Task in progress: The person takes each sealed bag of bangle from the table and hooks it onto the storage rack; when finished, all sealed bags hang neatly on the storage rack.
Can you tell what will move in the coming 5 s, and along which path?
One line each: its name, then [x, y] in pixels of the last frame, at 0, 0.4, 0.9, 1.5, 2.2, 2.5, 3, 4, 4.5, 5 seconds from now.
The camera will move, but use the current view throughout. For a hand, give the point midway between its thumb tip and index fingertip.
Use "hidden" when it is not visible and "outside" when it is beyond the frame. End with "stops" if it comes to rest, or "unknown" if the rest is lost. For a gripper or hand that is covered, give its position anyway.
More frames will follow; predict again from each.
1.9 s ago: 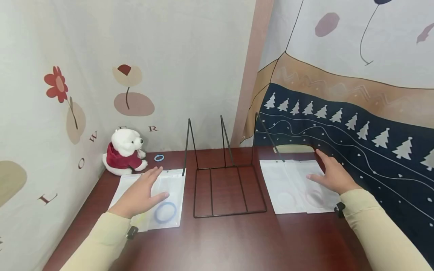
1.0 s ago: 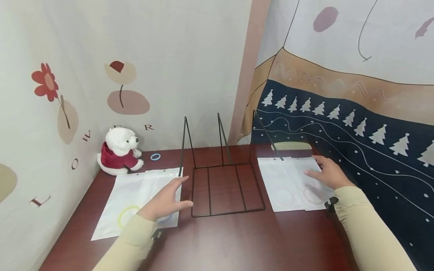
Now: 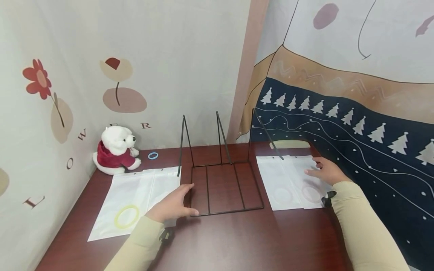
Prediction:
right hand: [304, 166] [305, 168] [307, 170] [311, 171] [311, 171] [311, 170] [315, 168] [318, 161] [316, 157] [315, 155]

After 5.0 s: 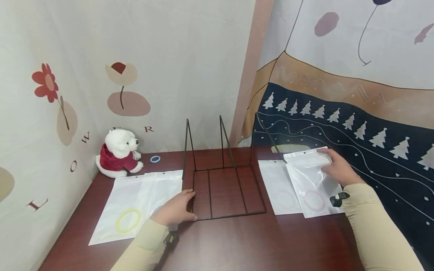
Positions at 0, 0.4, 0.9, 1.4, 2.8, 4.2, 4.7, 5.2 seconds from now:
white sealed bag with pink bangle: [313, 181] [314, 182] [311, 181] [311, 180] [299, 181] [287, 180] [284, 181] [281, 182]
right hand: [317, 159] [315, 158] [314, 158] [313, 156] [304, 155] [292, 158] [290, 159] [288, 159]

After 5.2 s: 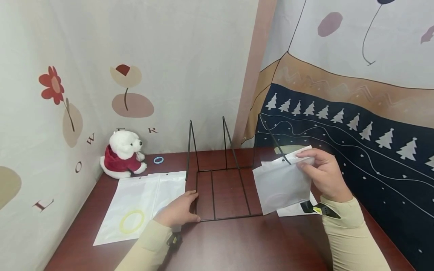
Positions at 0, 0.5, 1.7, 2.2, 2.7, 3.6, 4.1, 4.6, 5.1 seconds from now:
white sealed bag with pink bangle: [284, 183] [279, 183] [282, 188] [280, 187] [281, 187] [281, 188] [278, 189] [278, 191] [282, 193]
right hand: [291, 160] [289, 161] [293, 169] [289, 165] [290, 166] [290, 168] [286, 171] [287, 171] [292, 172]

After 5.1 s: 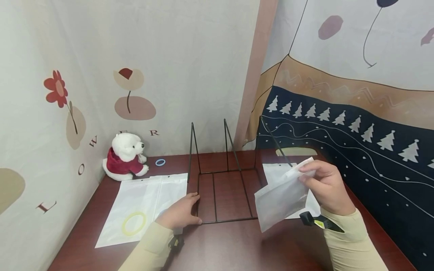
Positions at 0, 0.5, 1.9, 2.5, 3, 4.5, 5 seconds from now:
white sealed bag with pink bangle: [283, 195] [284, 189] [283, 187] [281, 183] [281, 183] [277, 183] [272, 179]
right hand: [294, 174] [296, 166] [294, 163] [290, 160] [291, 161] [290, 162] [287, 159]

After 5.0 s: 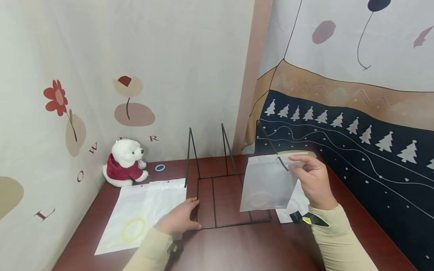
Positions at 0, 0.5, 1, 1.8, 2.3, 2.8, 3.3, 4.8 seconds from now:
white sealed bag with pink bangle: [270, 182] [265, 182] [265, 181] [264, 179] [262, 178] [265, 174] [266, 171] [265, 158]
right hand: [284, 162] [281, 167] [275, 171] [272, 178] [269, 184] [268, 179] [269, 173] [275, 160]

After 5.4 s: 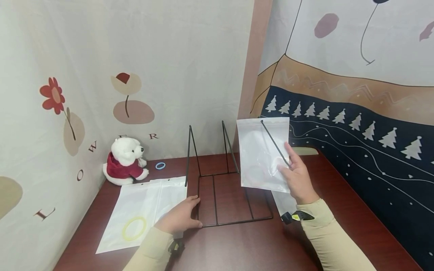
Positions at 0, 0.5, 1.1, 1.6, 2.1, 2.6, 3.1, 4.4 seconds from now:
white sealed bag with pink bangle: [264, 154] [263, 153] [264, 150] [263, 146] stops
right hand: [276, 154] [274, 155] [274, 156] [278, 157] [289, 155] [293, 163] [292, 174] [297, 184]

